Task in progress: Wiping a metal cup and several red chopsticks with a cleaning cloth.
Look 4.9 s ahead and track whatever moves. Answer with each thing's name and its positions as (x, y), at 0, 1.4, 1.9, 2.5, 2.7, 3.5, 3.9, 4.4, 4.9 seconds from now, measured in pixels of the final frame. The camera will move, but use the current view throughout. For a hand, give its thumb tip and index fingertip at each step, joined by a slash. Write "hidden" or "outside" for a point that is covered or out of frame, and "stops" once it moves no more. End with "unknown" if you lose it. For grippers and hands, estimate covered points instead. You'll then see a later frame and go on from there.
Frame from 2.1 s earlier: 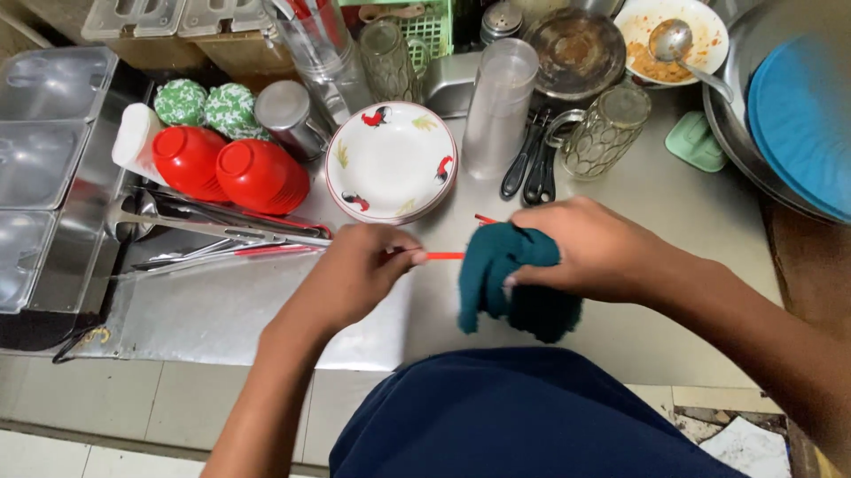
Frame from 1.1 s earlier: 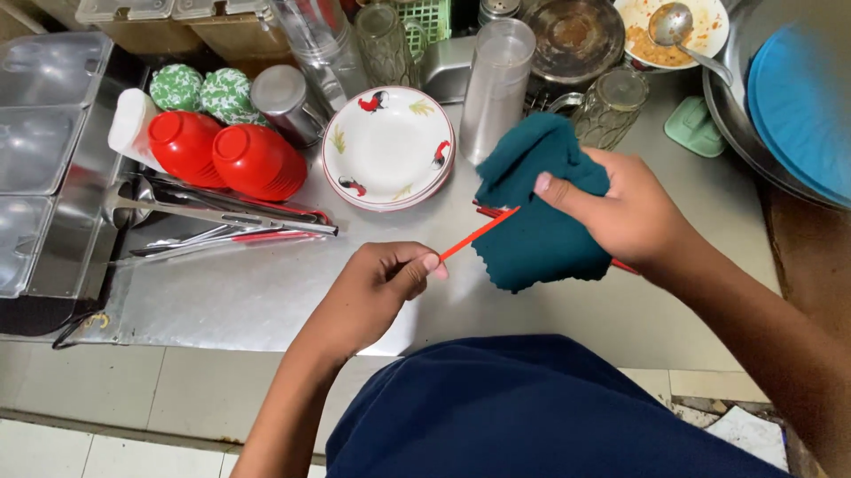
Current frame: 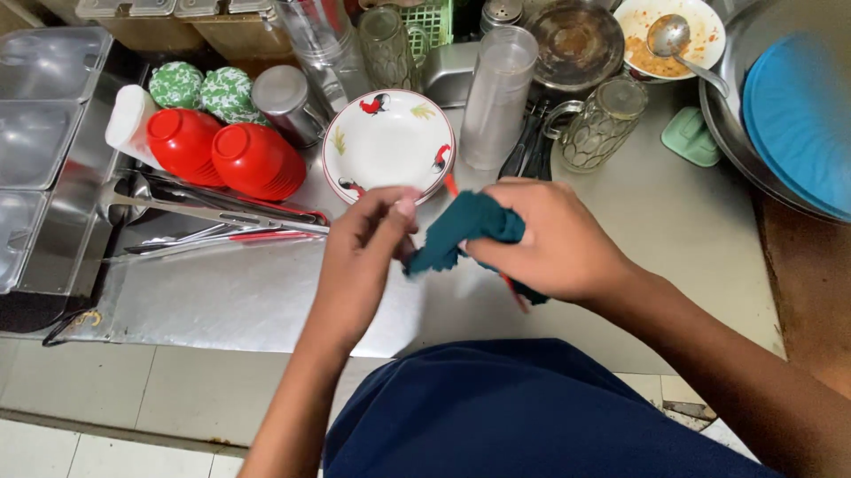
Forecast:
dark teal cleaning cloth: (472, 228) (468, 259) (534, 242) (501, 250) (505, 249) (481, 270) (486, 253) (469, 223) (472, 241)
red chopstick: (481, 239) (422, 238) (354, 217) (388, 217) (356, 196) (346, 185) (426, 169) (447, 192) (471, 218)
left hand: (407, 206)/(420, 200) (429, 218)/(448, 245) (316, 204)/(339, 208) (382, 202)/(401, 207) (335, 178)/(353, 183) (363, 197)/(379, 199) (404, 235)/(417, 237) (428, 265)/(431, 274) (422, 260)/(425, 267)
right hand: (472, 244)/(468, 234) (481, 279)/(483, 257) (523, 258)/(522, 239) (481, 267)/(471, 249) (493, 268)/(482, 248) (476, 281)/(469, 259) (465, 225)/(473, 170) (464, 231)/(461, 185) (458, 238)/(452, 199)

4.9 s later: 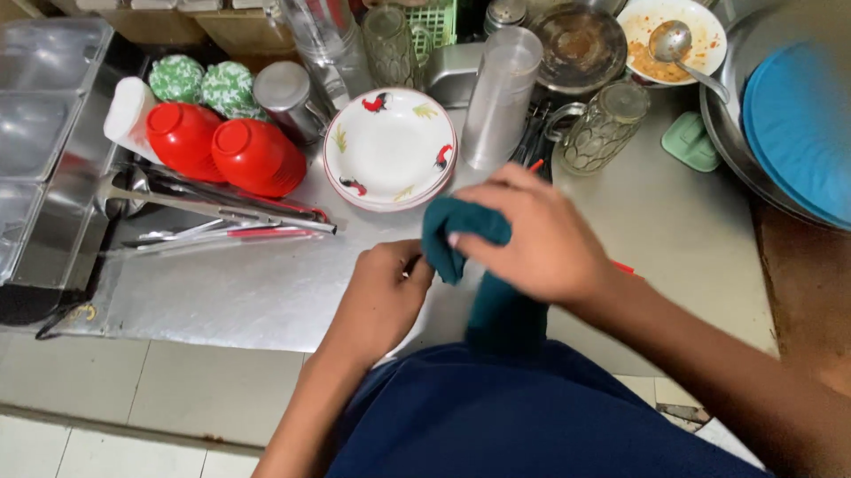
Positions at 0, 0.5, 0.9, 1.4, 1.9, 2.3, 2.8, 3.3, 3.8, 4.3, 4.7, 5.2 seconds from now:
dark teal cleaning cloth: (479, 242) (507, 268) (492, 267) (509, 268) (520, 269) (487, 270) (563, 251) (515, 265) (476, 246) (492, 259) (533, 257) (527, 286)
red chopstick: (479, 219) (441, 261) (480, 236) (440, 277) (453, 269) (481, 254) (438, 198) (496, 200) (456, 239) (440, 239) (348, 209) (403, 208)
left hand: (429, 259)/(431, 267) (432, 271)/(427, 279) (428, 278)/(433, 296) (443, 284)/(439, 295) (443, 276)/(435, 297) (448, 288)/(438, 288) (406, 261)/(423, 270) (472, 281)/(478, 296) (435, 205)/(445, 228) (363, 192)/(383, 197) (237, 194)/(252, 198) (298, 179)/(297, 174)
right hand: (465, 239)/(460, 200) (477, 233)/(481, 196) (466, 253)/(464, 211) (483, 251)/(487, 206) (493, 251)/(492, 210) (470, 271)/(472, 231) (547, 200)/(537, 197) (482, 220)/(478, 221) (464, 267)/(476, 247) (488, 286)/(502, 265) (526, 276)/(534, 256) (487, 240)/(477, 211)

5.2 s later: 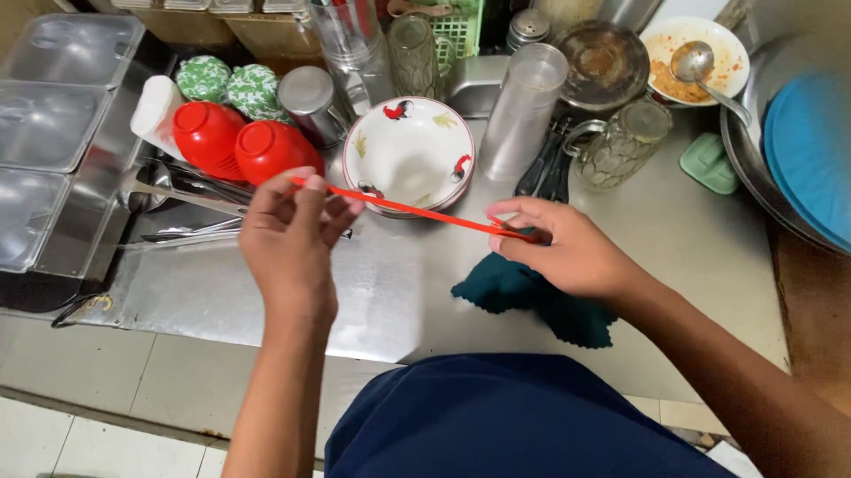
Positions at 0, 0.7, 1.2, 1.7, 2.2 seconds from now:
red chopstick: (415, 211) (430, 183) outside outside outside
left hand: (314, 180)/(313, 174) (283, 210)/(298, 207) (294, 225)/(290, 214) (322, 223)/(320, 213) (321, 218)/(322, 212)
right hand: (497, 245)/(488, 216) (542, 171)/(520, 164) outside outside outside

